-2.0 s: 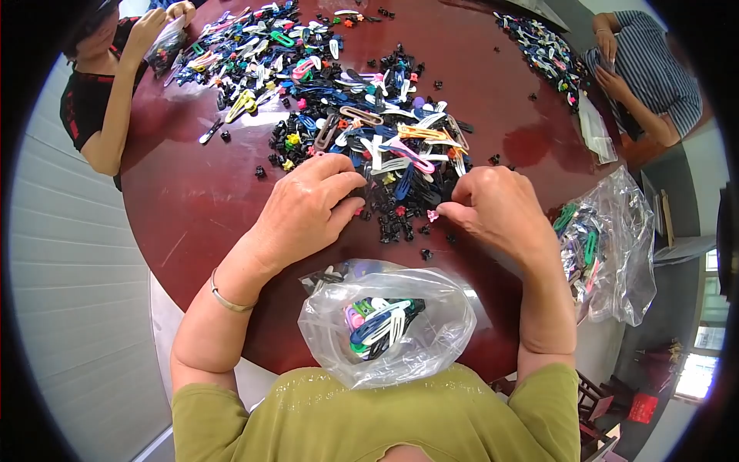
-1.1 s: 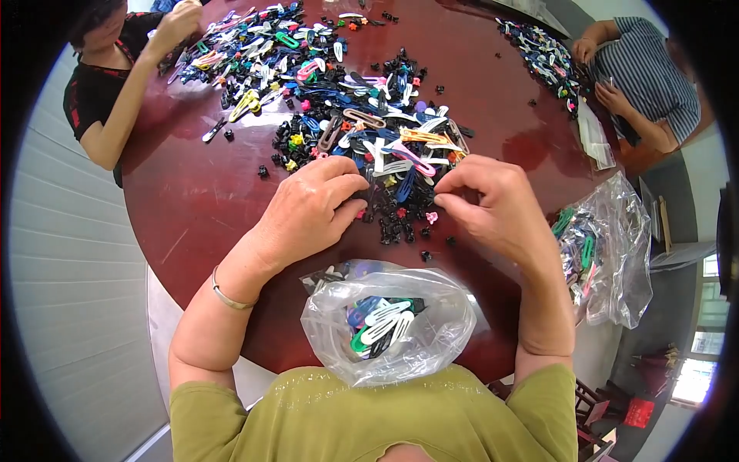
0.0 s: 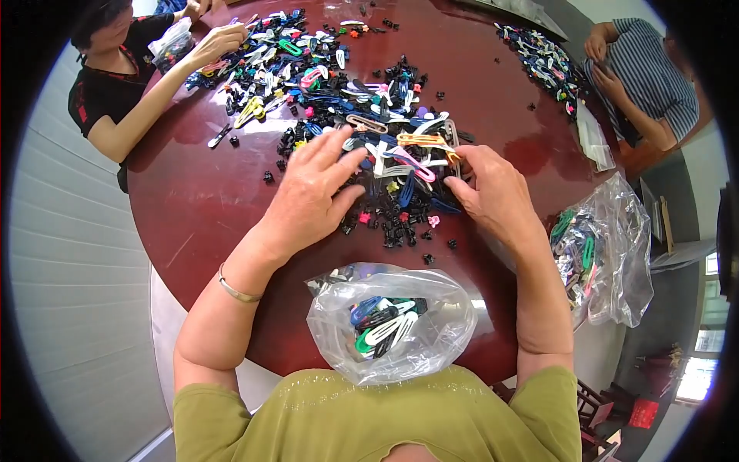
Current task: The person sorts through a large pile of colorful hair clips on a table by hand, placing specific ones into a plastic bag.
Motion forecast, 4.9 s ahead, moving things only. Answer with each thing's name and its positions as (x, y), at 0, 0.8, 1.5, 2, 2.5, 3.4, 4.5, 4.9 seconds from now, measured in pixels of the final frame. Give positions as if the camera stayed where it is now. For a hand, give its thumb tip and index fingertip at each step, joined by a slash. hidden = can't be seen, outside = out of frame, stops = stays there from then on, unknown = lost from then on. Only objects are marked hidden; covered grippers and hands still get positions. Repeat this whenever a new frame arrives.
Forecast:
white snap hair clip: hidden hidden hidden hidden hidden hidden (368, 237) (361, 253)
left hand: (352, 190)/(363, 153) (356, 196)/(365, 181) (370, 211)/(383, 166) (351, 180)/(353, 161) (347, 169)/(339, 132) (365, 202)/(380, 180) (363, 207)/(376, 184) (359, 204)/(372, 179)
right hand: (454, 178)/(459, 159) (436, 167)/(443, 169) (449, 208)/(448, 198) (398, 177)/(405, 169) (399, 176)/(406, 172) (438, 226)/(446, 220) (417, 221)/(419, 209) (430, 199)/(432, 194)

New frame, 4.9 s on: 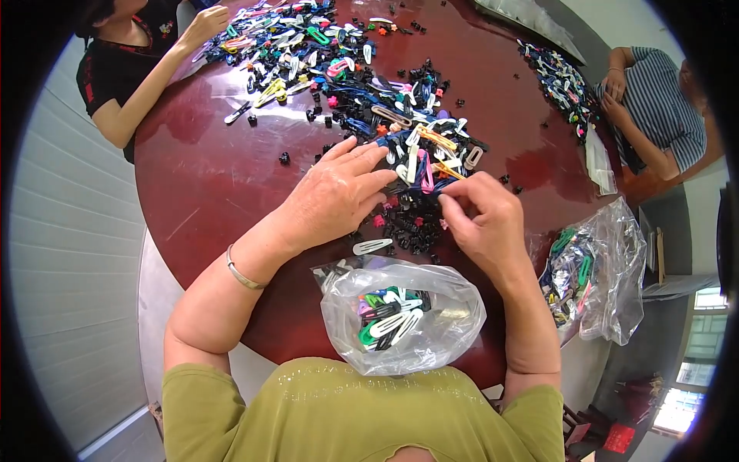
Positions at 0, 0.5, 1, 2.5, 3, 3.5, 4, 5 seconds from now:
large pink hair clip: (426, 172) (426, 172) (426, 172) (426, 172) (426, 172) (426, 172) (442, 168) (374, 310)
dark blue snap hair clip: hidden hidden hidden (454, 219) (484, 241) hidden hidden hidden
right hand: (446, 201)/(449, 196) (422, 235)/(418, 221) (387, 253)/(384, 238) (466, 230)/(471, 224) (490, 258)/(492, 249) (432, 197)/(440, 184) (460, 177)/(466, 180) (457, 187)/(464, 178)

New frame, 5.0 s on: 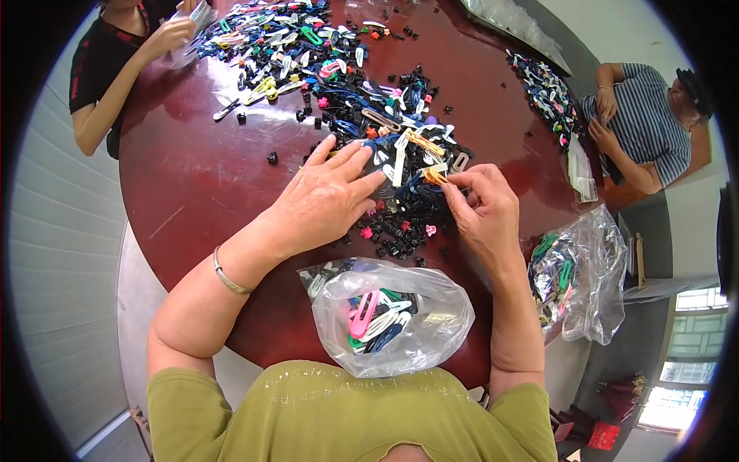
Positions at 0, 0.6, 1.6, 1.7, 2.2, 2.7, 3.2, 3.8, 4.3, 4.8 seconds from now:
dark blue snap hair clip: hidden hidden (437, 208) (429, 274) hidden hidden hidden hidden hidden hidden
black snap hair clip: hidden hidden hidden hidden hidden hidden hidden (420, 204) (440, 238) hidden
left hand: (365, 203)/(380, 174) (358, 190)/(369, 161) (325, 175)/(315, 147) (332, 194)/(325, 157) (344, 195)/(337, 157) (344, 197)/(342, 159) (347, 196)/(346, 160) (355, 199)/(361, 180) (348, 195)/(351, 181) (344, 197)/(348, 185)
right hand: (445, 193)/(452, 184) (463, 250)/(464, 234) (463, 215)/(461, 209) (456, 274)/(456, 260) (398, 223)/(401, 204) (409, 206)/(415, 199) (432, 198)/(435, 195) (425, 212)/(427, 198) (450, 256)/(452, 244) (443, 206)/(447, 195)

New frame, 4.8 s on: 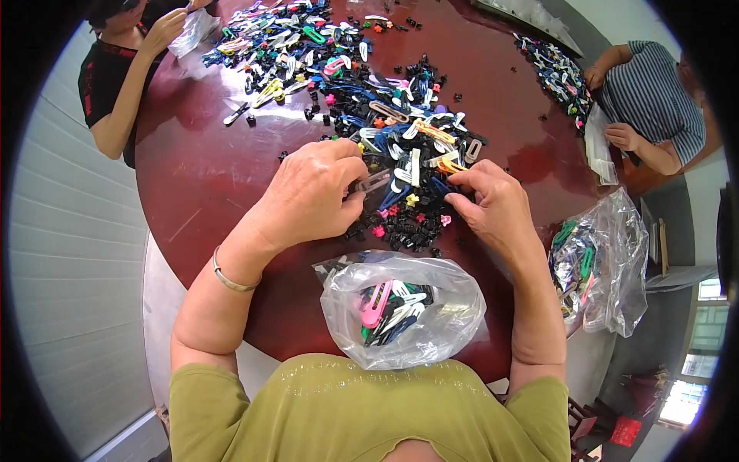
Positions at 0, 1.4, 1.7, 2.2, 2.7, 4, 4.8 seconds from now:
translucent brown hair clip: (373, 182) (375, 196) (377, 202) (376, 199) (375, 200) stops
long white hair clip: (415, 167) (413, 165) (414, 164) (438, 168) hidden hidden hidden
left hand: (353, 191)/(357, 178) (363, 198)/(360, 185) (371, 206)/(372, 186) (369, 202)/(368, 186) (367, 205)/(369, 189) (377, 188)/(369, 188) (369, 180)/(362, 178)
right hand: (456, 195)/(459, 184) (413, 188)/(424, 177) (421, 185)/(426, 176) (460, 181)/(460, 176) (437, 191)/(434, 184) (457, 276)/(459, 256) (426, 197)/(429, 191)

